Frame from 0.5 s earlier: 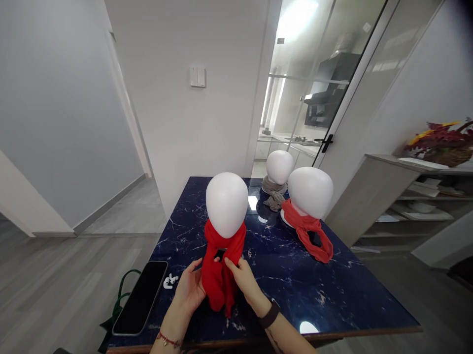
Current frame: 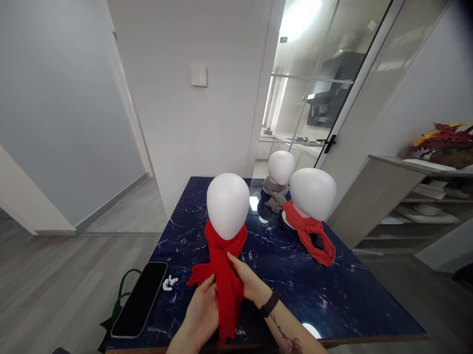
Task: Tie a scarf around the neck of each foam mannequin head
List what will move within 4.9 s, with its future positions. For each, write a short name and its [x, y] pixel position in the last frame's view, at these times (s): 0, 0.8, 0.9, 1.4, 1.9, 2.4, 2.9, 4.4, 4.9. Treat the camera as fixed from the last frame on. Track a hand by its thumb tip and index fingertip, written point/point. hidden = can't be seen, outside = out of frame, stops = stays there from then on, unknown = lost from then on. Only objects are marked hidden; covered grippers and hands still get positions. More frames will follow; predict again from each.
white foam mannequin head with bright red scarf: [228, 205] [228, 205] [228, 205] [228, 205] [228, 205] [228, 205] [228, 205] [228, 205] [262, 205]
bright red scarf: [223, 264] [225, 259] [224, 258] [223, 251] [228, 248] [227, 248] [224, 248] [223, 261] [250, 261]
left hand: [220, 275]/[229, 271] [208, 264]/[204, 266] [208, 264]/[206, 264] [213, 265]/[210, 260] [222, 247]/[226, 255] [227, 255]/[225, 253] [218, 259]/[216, 252] [212, 232]/[214, 228] [241, 241]/[234, 231]
right hand: [227, 253]/[219, 263] [223, 282]/[222, 280] [224, 274]/[224, 278] [233, 247]/[229, 245] [237, 246]/[236, 242] [238, 239]/[235, 242] [230, 253]/[227, 246] [240, 238]/[240, 236] [272, 241]/[272, 233]

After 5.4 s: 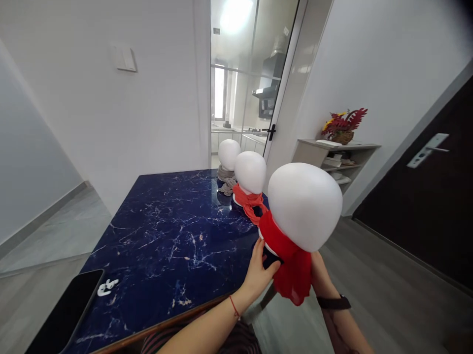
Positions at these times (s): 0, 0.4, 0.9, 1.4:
white foam mannequin head with bright red scarf: [304, 207] [290, 202] [280, 197] [293, 205]
bright red scarf: [290, 259] [292, 247] [287, 241] [291, 249]
left hand: [277, 263]/[266, 237] [283, 253]/[274, 232] [278, 248]/[271, 230] [283, 258]/[278, 236]
right hand: [304, 240]/[299, 236] [298, 229]/[295, 224] [298, 224]/[291, 223] [296, 234]/[293, 233]

